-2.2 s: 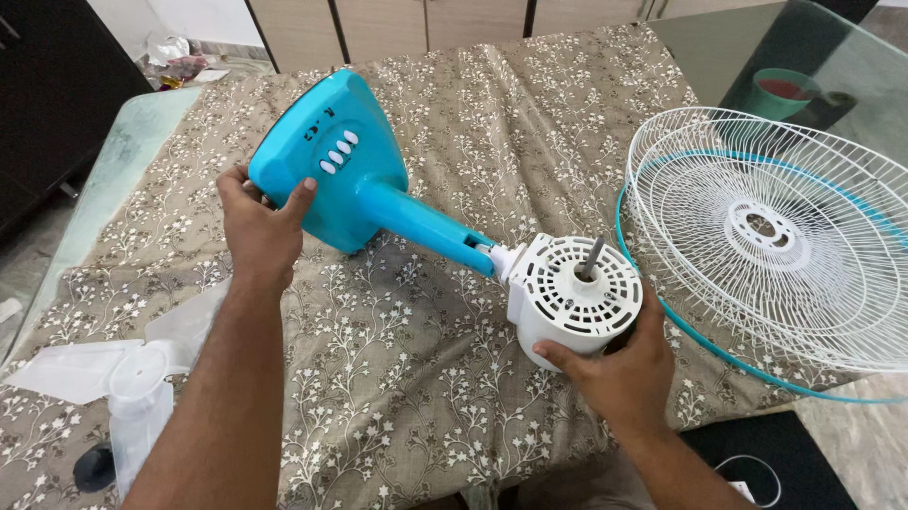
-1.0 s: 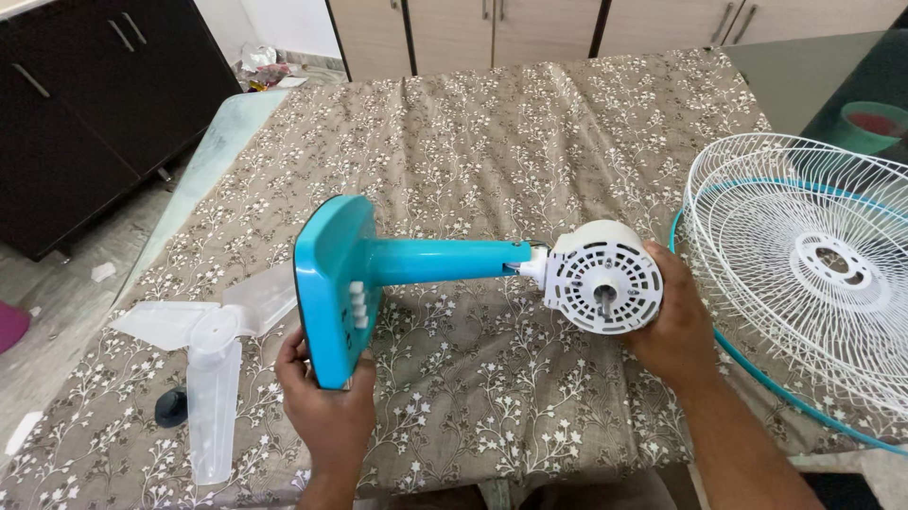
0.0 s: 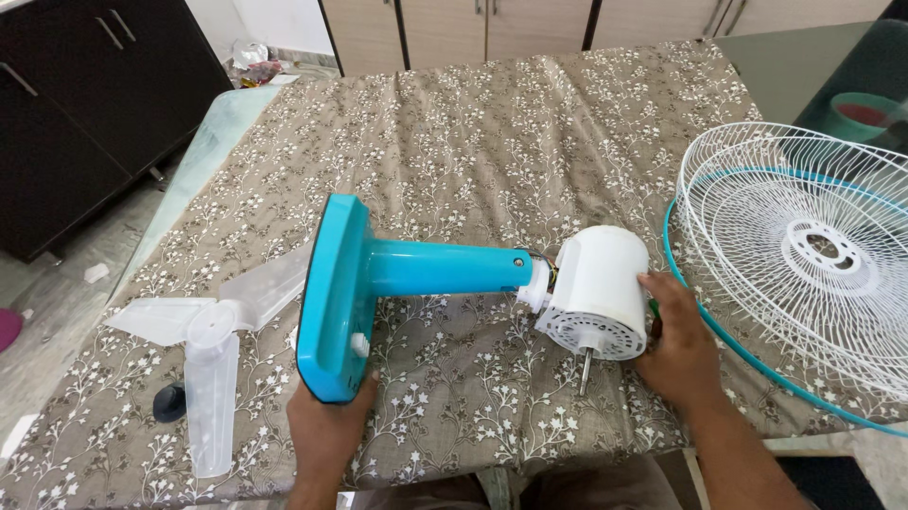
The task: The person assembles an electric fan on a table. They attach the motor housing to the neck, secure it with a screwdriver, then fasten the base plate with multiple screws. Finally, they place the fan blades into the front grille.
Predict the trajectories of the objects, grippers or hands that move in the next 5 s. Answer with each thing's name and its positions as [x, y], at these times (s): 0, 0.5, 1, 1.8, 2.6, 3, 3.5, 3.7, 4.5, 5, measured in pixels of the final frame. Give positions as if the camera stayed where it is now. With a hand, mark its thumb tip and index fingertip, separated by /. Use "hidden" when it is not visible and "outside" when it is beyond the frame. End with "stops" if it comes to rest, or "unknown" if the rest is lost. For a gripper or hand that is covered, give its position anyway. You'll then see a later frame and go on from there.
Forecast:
turquoise fan stand with white motor: [440, 268] [441, 265] [447, 238] [444, 228] [445, 246] [454, 289] [451, 285] [451, 281] [450, 284] [436, 282]
green screwdriver: [654, 307] [663, 294] [671, 281] hidden hidden hidden hidden hidden hidden [590, 245]
left hand: [374, 376]/[343, 370] [368, 381]/[342, 373] [361, 323]/[319, 313] [383, 281]/[334, 263] [368, 281]/[325, 265] [371, 287]/[322, 266] [377, 270]/[325, 238] [377, 278]/[324, 253] [402, 312]/[342, 294] [526, 303]/[517, 245]
right hand: [616, 343]/[644, 279] [616, 342]/[621, 273] [630, 312]/[639, 227] [570, 272]/[626, 193] [583, 288]/[646, 222] [596, 320]/[655, 260] [596, 298]/[645, 263] [599, 293]/[646, 264] [625, 265]/[664, 271] [584, 251]/[595, 215]

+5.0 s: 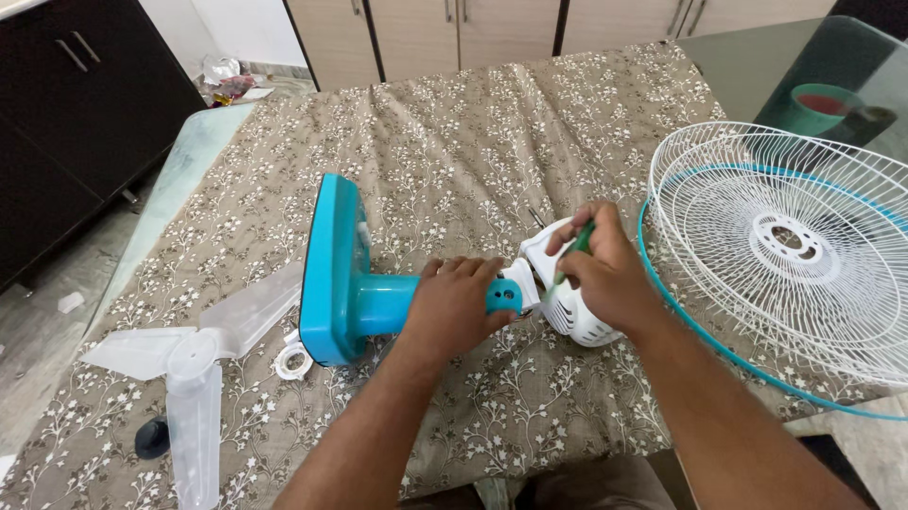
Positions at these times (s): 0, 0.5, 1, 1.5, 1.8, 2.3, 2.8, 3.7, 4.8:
green screwdriver: [570, 255] [532, 240] [523, 251] [524, 251] [520, 257] [517, 255] [520, 254] [519, 258] [513, 263]
left hand: [511, 316]/[498, 258] [512, 323]/[501, 268] [514, 322]/[501, 269] [517, 321]/[504, 268] [504, 267]/[513, 219] [527, 258]/[540, 237] [536, 262]/[536, 241] [544, 268]/[526, 253] [517, 251]/[536, 220]
right hand: [564, 261]/[573, 226] [522, 243]/[526, 214] [511, 260]/[517, 233] [514, 265]/[515, 239] [514, 276]/[520, 265] [514, 272]/[502, 255] [518, 279]/[523, 264] [521, 276]/[528, 268] [517, 273]/[500, 257]

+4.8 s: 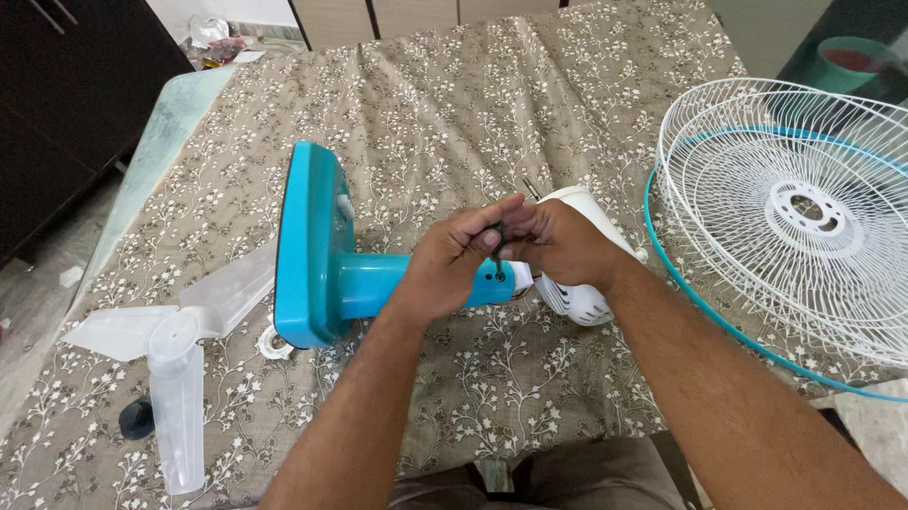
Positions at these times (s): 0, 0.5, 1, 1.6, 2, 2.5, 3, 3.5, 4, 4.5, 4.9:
turquoise fan stand with white motor: [403, 282] [403, 282] [403, 282] [403, 282] [403, 282] [404, 285] [400, 287] [422, 282] stops
green screwdriver: [497, 245] [502, 231] [497, 240] [501, 239] [504, 240] [512, 236] [517, 245] [519, 241] [517, 243] [521, 238] [521, 236]
left hand: [499, 233]/[520, 199] [534, 242]/[494, 231] [503, 240]/[499, 217] [504, 232]/[506, 214] [497, 234]/[488, 212] [508, 270]/[501, 261] [496, 264]/[491, 248] [490, 314]/[491, 306] [490, 307]/[502, 291] stops
right hand: [503, 255]/[484, 239] [498, 250]/[503, 236] [505, 262]/[489, 231] [504, 261]/[501, 252] [501, 254]/[493, 237] [500, 233]/[510, 205] [518, 221]/[529, 206] [528, 228]/[533, 205] [523, 231]/[527, 210] [526, 229]/[528, 198] [525, 228]/[527, 196]

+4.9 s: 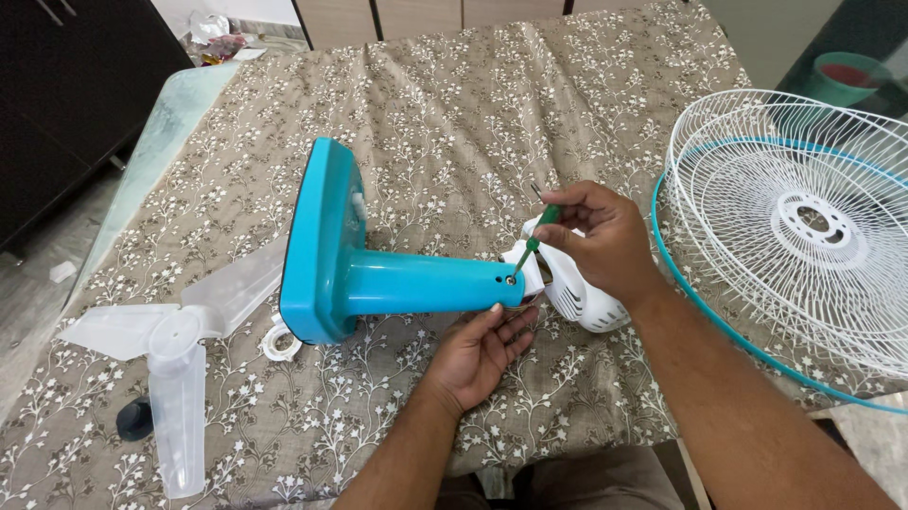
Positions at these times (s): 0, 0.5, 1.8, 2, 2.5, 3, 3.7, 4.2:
right hand: [540, 231]/[542, 199] [544, 227]/[553, 209] [552, 228]/[550, 206] [545, 236]/[539, 214] [525, 245]/[516, 214] [525, 238]/[518, 213] [535, 234]/[528, 204] [515, 292]/[515, 276]

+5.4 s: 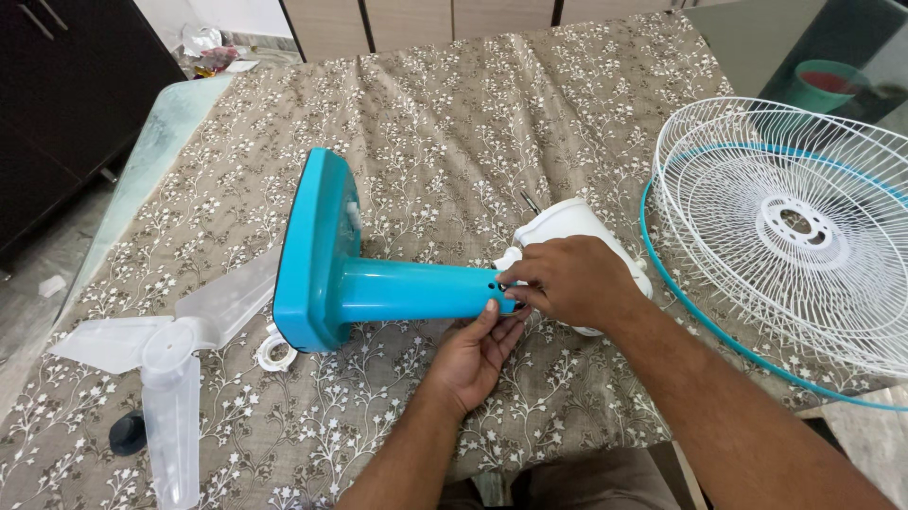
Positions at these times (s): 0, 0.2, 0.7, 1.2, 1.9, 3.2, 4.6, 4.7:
turquoise fan stand with white motor: [424, 290] [424, 291] [424, 293] [418, 303] [418, 303] [418, 301] [428, 258] [433, 253]
green screwdriver: hidden hidden hidden hidden [448, 391] [467, 392] hidden hidden
long metal bolt: [502, 286] [502, 286] [509, 280] [447, 373] hidden [250, 396] stops
left hand: [492, 301]/[505, 292] [491, 301]/[504, 292] [496, 302]/[509, 299] [450, 338]/[476, 349] [326, 389]/[335, 390] [352, 352]/[271, 321] [371, 347]/[318, 311] [378, 351]/[329, 311]
right hand: [510, 299]/[505, 278] [510, 297]/[511, 284] [520, 270]/[528, 258] [452, 373]/[459, 358] [434, 398]/[440, 378] [446, 390]/[454, 379] [560, 258]/[616, 187] [556, 255]/[611, 184]

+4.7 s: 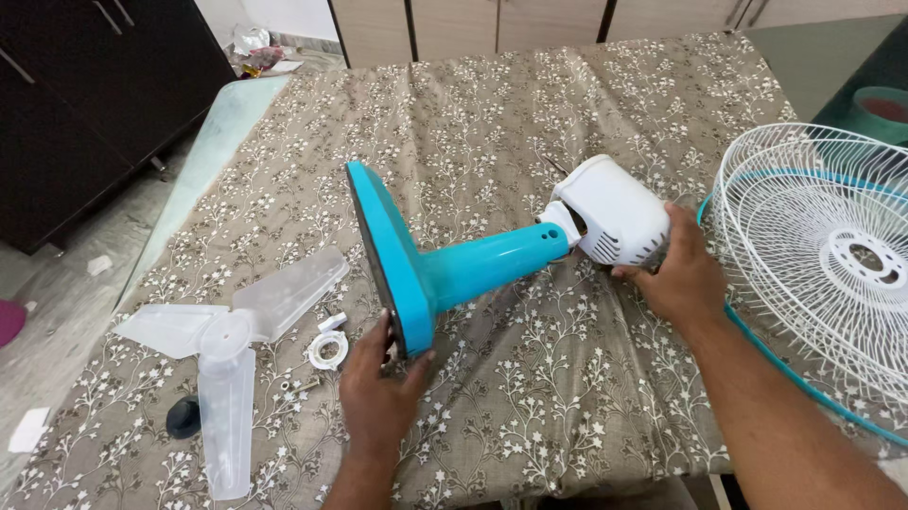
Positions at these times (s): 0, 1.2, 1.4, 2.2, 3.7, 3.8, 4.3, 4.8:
turquoise fan stand with white motor: [490, 262] [504, 274] [505, 277] [568, 312] [537, 272] [530, 266] [516, 247] [521, 252]
green screwdriver: hidden hidden hidden [638, 331] hidden hidden hidden [594, 306]
white wire fan grille with turquoise rim: [867, 259] outside [802, 242] stops
left hand: [432, 357]/[386, 313] [448, 372]/[390, 313] [455, 377]/[380, 310] [499, 408]/[427, 342] [481, 378]/[363, 296] [481, 373]/[358, 299] [478, 357]/[355, 302] [471, 355]/[357, 300]
right hand: [613, 273]/[677, 205] [728, 307]/[784, 286] [653, 313]/[683, 292] [621, 325]/[638, 322] [546, 237]/[549, 238] [537, 231]/[544, 229] [517, 217]/[525, 226] [573, 257]/[553, 276]

